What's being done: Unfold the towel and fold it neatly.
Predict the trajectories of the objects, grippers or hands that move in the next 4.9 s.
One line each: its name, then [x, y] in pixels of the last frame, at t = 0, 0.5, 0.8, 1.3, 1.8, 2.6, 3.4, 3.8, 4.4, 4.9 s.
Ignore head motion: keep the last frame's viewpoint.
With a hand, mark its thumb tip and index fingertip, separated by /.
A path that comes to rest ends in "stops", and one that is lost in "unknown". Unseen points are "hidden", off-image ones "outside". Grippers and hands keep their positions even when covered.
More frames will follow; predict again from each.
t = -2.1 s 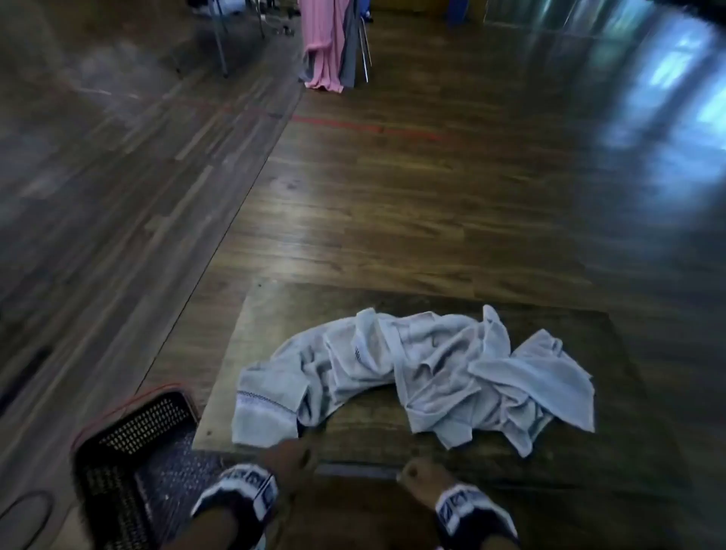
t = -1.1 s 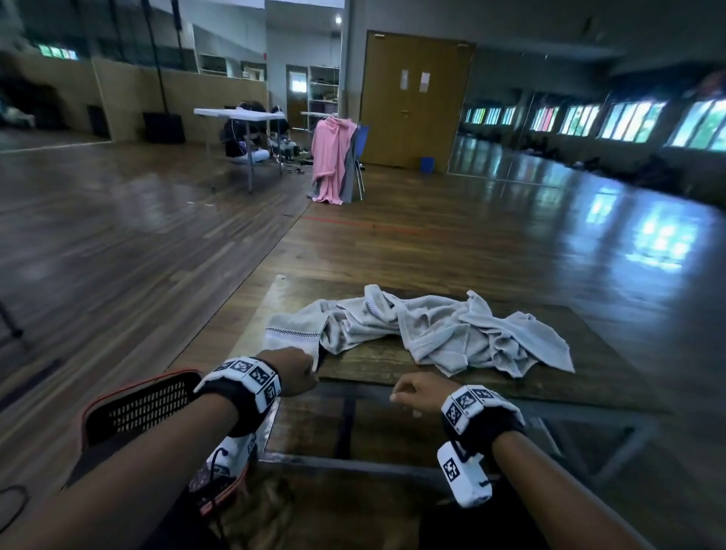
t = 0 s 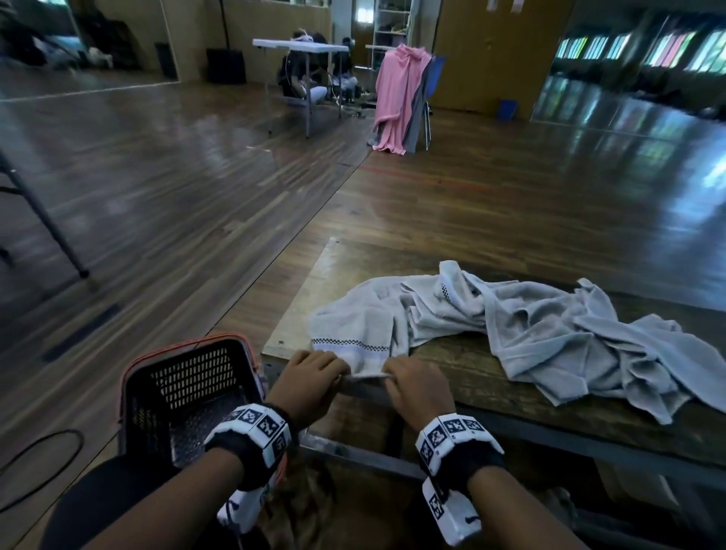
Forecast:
light grey towel with checkered stripe: [369, 320] [424, 289] [467, 221] [523, 132] [501, 184] [438, 337] [435, 334] [434, 339] [430, 335] [435, 323]
left hand: [339, 383]/[341, 386] [330, 238]/[343, 237] [339, 41]/[332, 71] unknown
right hand: [384, 376]/[382, 371] [574, 261]/[579, 269] outside unknown

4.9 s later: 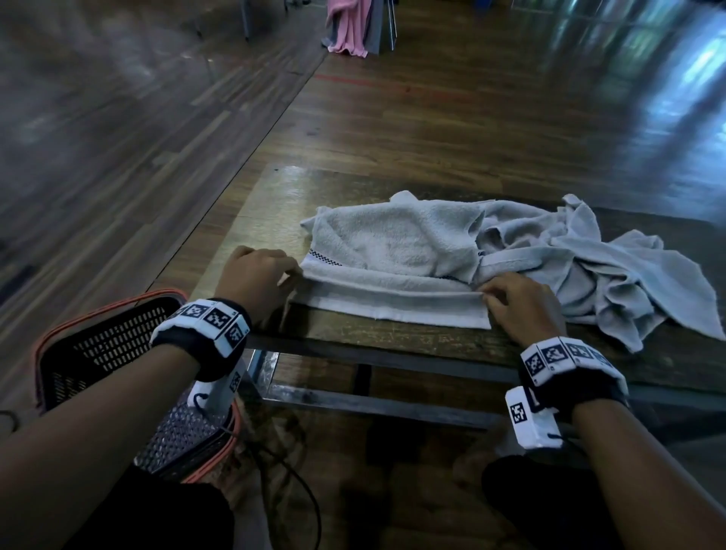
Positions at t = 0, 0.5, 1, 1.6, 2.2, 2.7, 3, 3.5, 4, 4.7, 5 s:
light grey towel with checkered stripe: [394, 261] [389, 269] [386, 274] [395, 288] [403, 279] [429, 411] [434, 428] [380, 284] [377, 297] stops
left hand: [296, 274]/[297, 276] [293, 309]/[297, 305] [283, 330]/[288, 325] [293, 342]/[295, 330] [287, 300]/[288, 287] [209, 343]/[213, 315] [222, 257]/[198, 262] [258, 246]/[262, 242] [270, 320]/[277, 315] [274, 314]/[281, 311] [266, 290]/[266, 288]
right hand: [487, 294]/[481, 290] [481, 350]/[479, 333] [482, 360]/[475, 339] [500, 360]/[492, 349] [534, 320]/[528, 307] [666, 352]/[654, 320] [672, 229]/[651, 208] [516, 262]/[513, 249] [470, 342]/[468, 339] [476, 337]/[469, 329] [490, 313]/[486, 303]

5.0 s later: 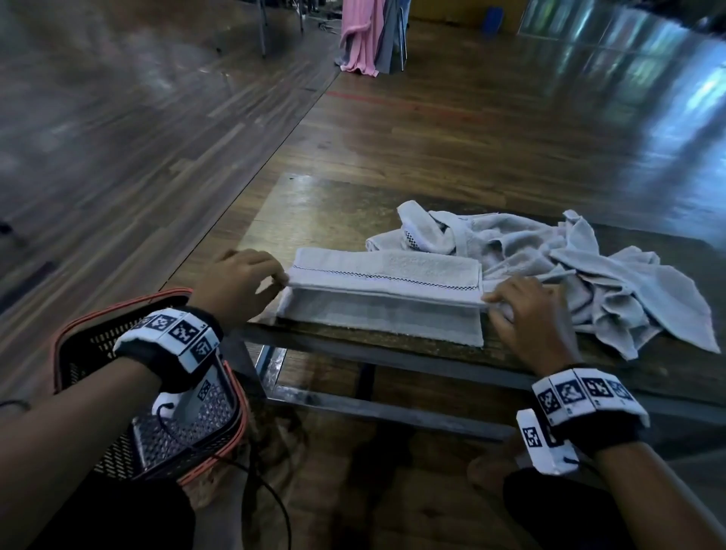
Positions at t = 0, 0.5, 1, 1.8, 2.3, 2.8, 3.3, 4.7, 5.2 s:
light grey towel with checkered stripe: [383, 293] [386, 303] [385, 302] [395, 320] [370, 326] [353, 323] [339, 299] [399, 322] [397, 319]
left hand: [282, 287]/[282, 285] [282, 298]/[283, 296] [280, 334]/[288, 323] [272, 283]/[279, 272] [267, 271]/[269, 266] [344, 318]/[339, 292] [327, 271]/[321, 237] [427, 359]/[421, 342] [363, 289]/[352, 294]
right hand: [492, 317]/[489, 307] [492, 334]/[487, 323] [483, 364]/[477, 343] [516, 331]/[512, 320] [484, 304]/[479, 298] [376, 326]/[379, 296] [390, 333]/[393, 306] [513, 334]/[499, 310] [439, 260]/[434, 254]

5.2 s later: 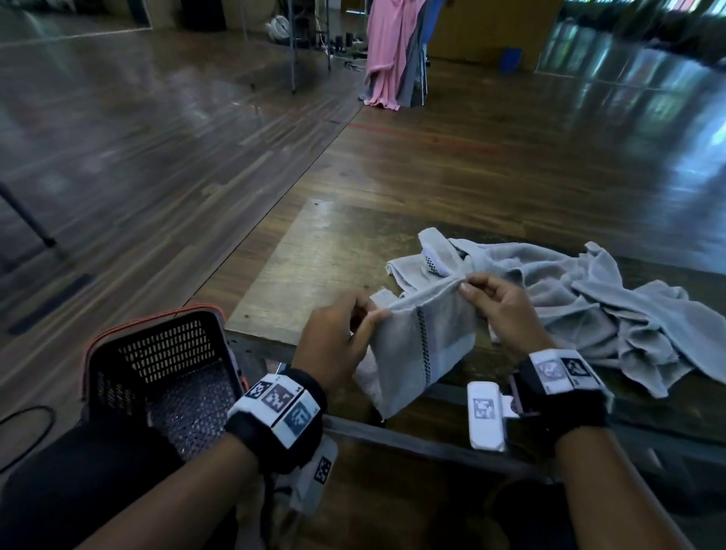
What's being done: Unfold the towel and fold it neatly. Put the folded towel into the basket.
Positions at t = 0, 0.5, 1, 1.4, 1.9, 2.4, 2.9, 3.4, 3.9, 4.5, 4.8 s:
light grey towel with checkered stripe: [417, 342] [377, 346] [385, 353] [440, 352] [452, 382] [455, 383] [454, 380] [459, 381] [455, 380] [449, 382] [440, 403]
left hand: [385, 312]/[375, 316] [332, 316]/[320, 318] [340, 325]/[327, 326] [405, 288]/[404, 288] [412, 328]/[420, 321] [415, 332]/[418, 332] [410, 321]/[414, 321] [451, 347]/[455, 326] [444, 341]/[429, 308] [424, 349]/[399, 356] [409, 373]/[391, 373]
right hand: [460, 286]/[455, 281] [384, 282]/[388, 292] [388, 306]/[411, 313] [488, 318]/[493, 305] [486, 352]/[494, 336] [496, 350]/[499, 350] [499, 340]/[503, 340] [500, 333]/[499, 332] [491, 354]/[488, 338] [490, 365]/[512, 394] [488, 398]/[490, 397]

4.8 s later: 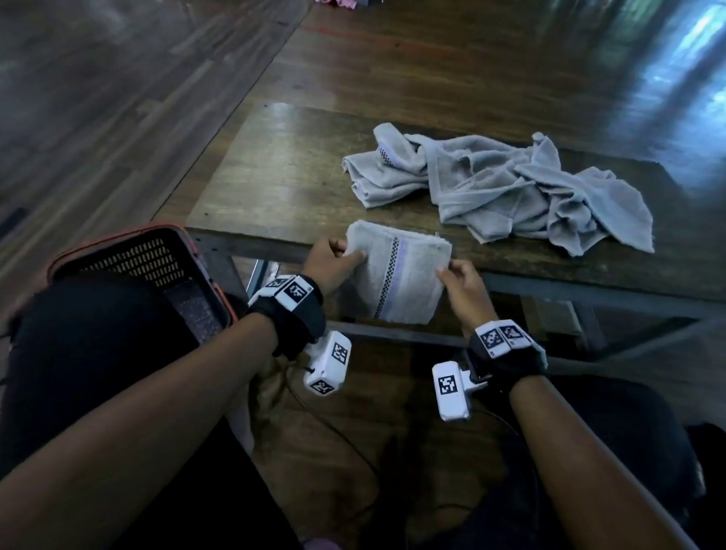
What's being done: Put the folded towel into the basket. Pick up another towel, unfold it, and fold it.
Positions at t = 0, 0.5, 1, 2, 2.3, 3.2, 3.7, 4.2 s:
light grey towel with checkered stripe: [394, 272] [327, 393] [162, 396] [156, 304] [156, 302] [151, 319] stops
left hand: [366, 248]/[350, 250] [289, 376]/[286, 374] [121, 410]/[113, 391] [135, 312]/[117, 303] [154, 310]/[140, 299] [69, 217]/[58, 225] [280, 152]/[259, 147] [443, 210]/[443, 195]
right hand: [435, 265]/[438, 266] [372, 389]/[363, 370] [205, 361]/[202, 358] [183, 295]/[187, 281] [167, 308]/[170, 289] [153, 238]/[190, 235] [380, 192]/[404, 200] [489, 209]/[485, 191]

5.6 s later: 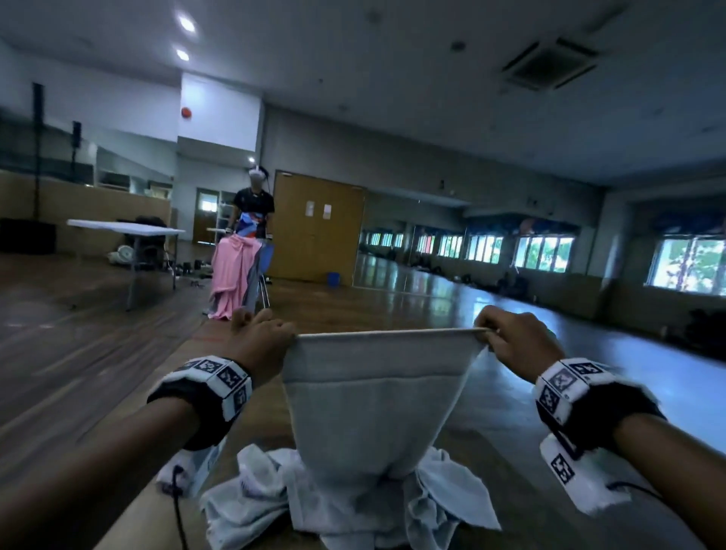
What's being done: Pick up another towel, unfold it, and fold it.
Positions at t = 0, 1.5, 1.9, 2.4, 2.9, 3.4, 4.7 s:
light grey towel with checkered stripe: [374, 408] [254, 367] [246, 490] outside outside outside outside
left hand: [273, 349]/[283, 346] [128, 203]/[125, 204] [132, 364]/[127, 366] outside outside outside [120, 546]/outside
right hand: [481, 332]/[479, 335] [372, 245]/[375, 242] [339, 354]/[340, 353] outside outside [337, 540]/[337, 539] [312, 524]/[315, 540]

